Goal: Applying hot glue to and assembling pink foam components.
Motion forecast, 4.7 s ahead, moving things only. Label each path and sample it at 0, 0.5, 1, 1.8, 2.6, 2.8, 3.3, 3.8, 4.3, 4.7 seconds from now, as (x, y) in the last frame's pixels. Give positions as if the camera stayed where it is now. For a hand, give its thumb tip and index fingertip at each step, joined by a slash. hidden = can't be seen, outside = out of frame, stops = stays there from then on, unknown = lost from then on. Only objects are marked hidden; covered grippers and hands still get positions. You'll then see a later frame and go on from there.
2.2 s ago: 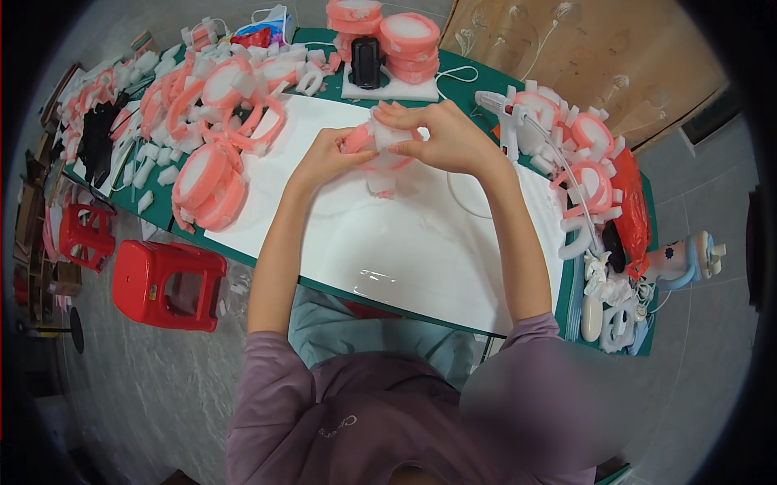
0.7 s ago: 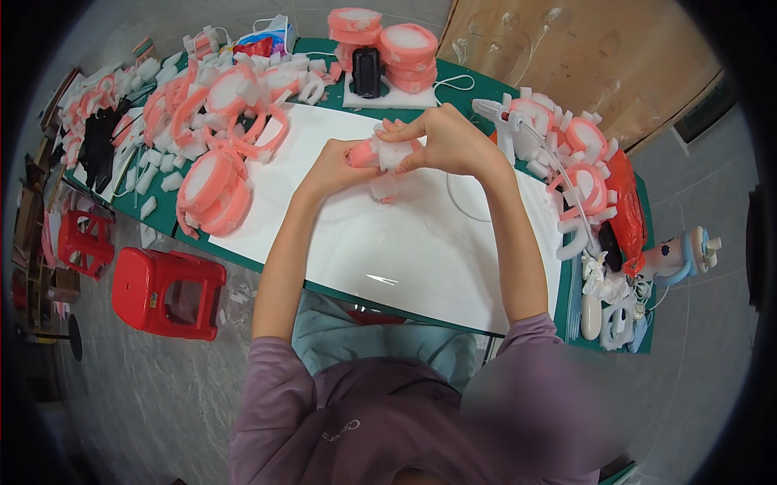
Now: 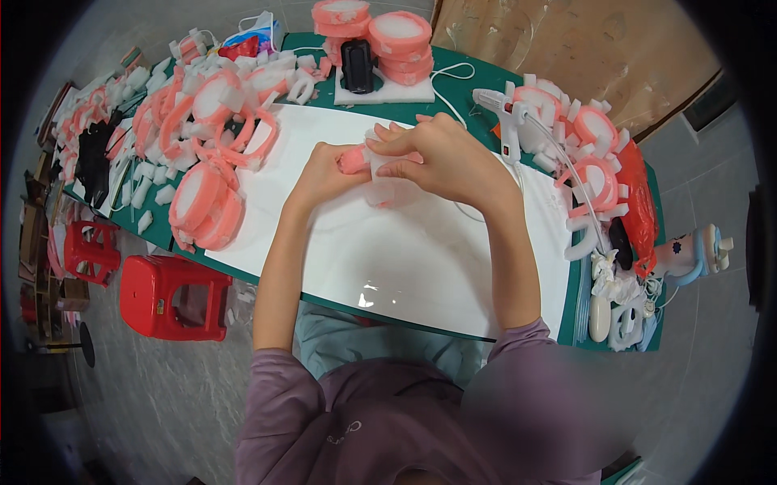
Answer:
white foam block: (386, 159) (388, 163) (387, 167) (389, 168) (395, 161) (393, 165) (394, 172) (395, 173) (388, 174) (391, 162)
right hand: (389, 179)/(374, 150) (391, 172)/(376, 141) (402, 177)/(380, 148) (403, 179)/(380, 149) (405, 171)/(380, 141) (405, 174)/(379, 144) (398, 185)/(374, 156) (397, 192)/(371, 152) (399, 191)/(371, 156) (398, 179)/(371, 145)

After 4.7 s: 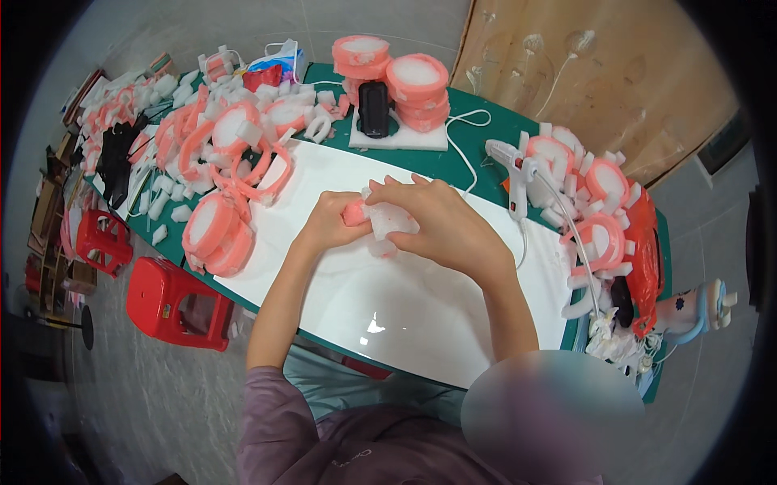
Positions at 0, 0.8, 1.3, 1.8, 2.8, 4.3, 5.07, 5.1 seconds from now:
pink foam ring with white centre: (367, 215) (374, 211) (374, 212) (376, 209) (385, 205) (384, 204) (392, 205) (395, 205)
white foam block: (392, 219) (388, 209) (392, 211) (388, 211) (374, 198) (369, 188) (382, 189) (385, 191)
right hand: (398, 236)/(374, 201) (399, 230)/(380, 189) (401, 232)/(383, 189) (398, 231)/(382, 190) (445, 175)/(447, 173) (553, 201)/(541, 164) (430, 237)/(433, 197) (432, 233)/(438, 192)

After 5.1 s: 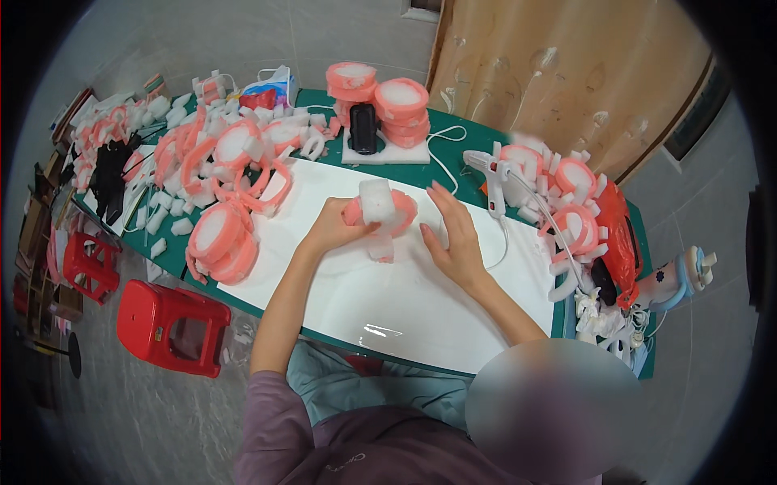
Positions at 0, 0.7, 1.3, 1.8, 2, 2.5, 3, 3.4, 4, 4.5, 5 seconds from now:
pink foam ring with white centre: (386, 212) (366, 217) (369, 200) (332, 186) (341, 176) (351, 187) (351, 189) (349, 186) (312, 175) (319, 170) (324, 169)
white foam block: (376, 200) (382, 216) (339, 176) (329, 191) (325, 197) (315, 214) (314, 217) (315, 217) (308, 214) (318, 207) (320, 204)
white hot glue gun: (492, 173) (492, 173) (492, 173) (488, 171) (507, 165) (446, 211) (442, 211) (441, 210) (499, 165) (487, 173) (484, 176)
left hand: (373, 227)/(372, 213) (372, 231)/(370, 217) (359, 207)/(357, 189) (322, 200)/(331, 176) (342, 196)/(339, 169) (362, 205)/(353, 176) (365, 206)/(365, 184) (356, 198)/(354, 178) (319, 185)/(308, 172) (319, 188)/(306, 163) (323, 190)/(311, 167)
right hand: (423, 230)/(426, 193) (375, 226)/(372, 194) (471, 221)/(489, 192) (477, 192)/(486, 184) (487, 191)/(486, 184) (429, 241)/(428, 237) (426, 241)/(432, 241) (429, 241)/(434, 241) (486, 181)/(487, 186) (480, 189)/(488, 185) (413, 410)/(406, 401)

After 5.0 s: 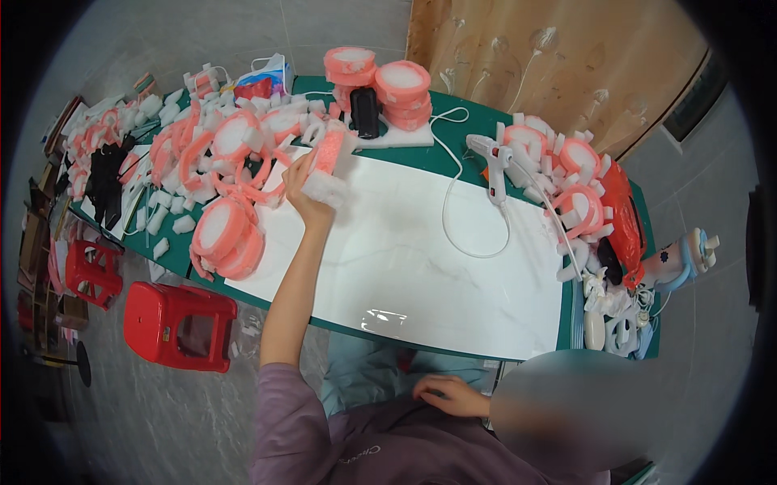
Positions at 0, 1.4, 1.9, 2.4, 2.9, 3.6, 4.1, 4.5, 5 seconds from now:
pink foam ring with white centre: (328, 154) (365, 159) (365, 149) (360, 161) (311, 153) (362, 204) (372, 203) (372, 218) (372, 218)
white foam block: (325, 189) (351, 191) (354, 178) (342, 191) (295, 190) (338, 244) (345, 239) (340, 249) (338, 250)
white foam block: (183, 224) (183, 224) (183, 224) (169, 230) (140, 243) (425, 183) (416, 199) (415, 219) (414, 223)
left hand: (327, 175)/(315, 153) (352, 184)/(350, 164) (351, 183)/(345, 166) (348, 181)/(348, 177) (326, 173)/(318, 178) (357, 212)/(355, 190) (363, 209)/(370, 187) (367, 219)/(378, 199) (364, 224)/(378, 198)
right hand: (427, 392)/(420, 384) (383, 400)/(371, 387) (190, 304)/(176, 290) (182, 226)/(183, 223) (174, 264)/(147, 210) (427, 209)/(435, 165) (415, 221)/(421, 185) (415, 240)/(419, 205) (413, 242)/(414, 209)

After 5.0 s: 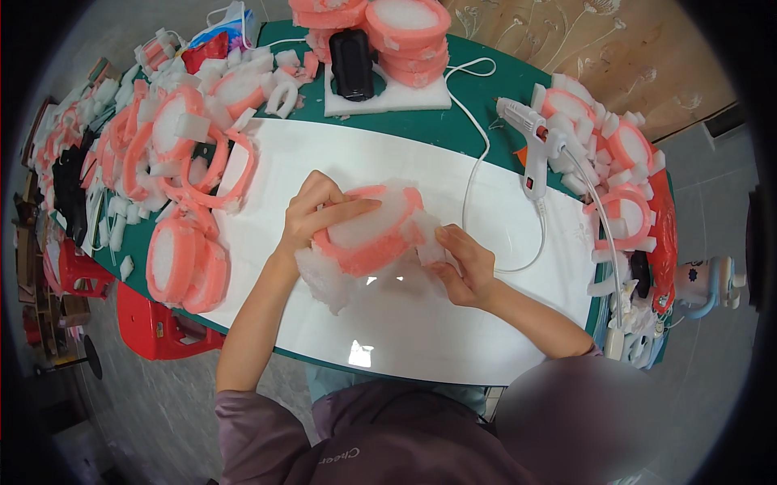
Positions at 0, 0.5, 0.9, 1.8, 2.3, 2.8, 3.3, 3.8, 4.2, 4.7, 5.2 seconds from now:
pink foam ring with white centre: (369, 228) (369, 226) (366, 220) (369, 202) (366, 210) (366, 203) (367, 199) (354, 201) (365, 200) (368, 205) (371, 206)
white foam block: (324, 278) (333, 279) (325, 266) (336, 248) (330, 253) (328, 245) (328, 240) (314, 244) (327, 241) (330, 249) (331, 242)
white foam block: (429, 240) (431, 240) (421, 234) (428, 210) (419, 223) (418, 220) (421, 220) (412, 219) (418, 218) (423, 221) (423, 222)
left hand: (359, 234)/(377, 201) (357, 225)/(371, 200) (355, 224)/(371, 199) (359, 212)/(374, 183) (360, 219)/(373, 187) (358, 213)/(371, 183) (356, 213)/(367, 180) (350, 209)/(361, 179) (358, 215)/(369, 179) (361, 219)/(371, 185) (360, 210)/(373, 181)
right hand: (427, 263)/(431, 229) (422, 267)/(438, 227) (416, 262)/(427, 225) (433, 230)/(435, 188) (424, 244)/(423, 206) (421, 241)/(418, 204) (419, 238)/(424, 197) (403, 245)/(407, 201) (411, 246)/(417, 198) (416, 246)/(425, 202) (418, 245)/(425, 204)

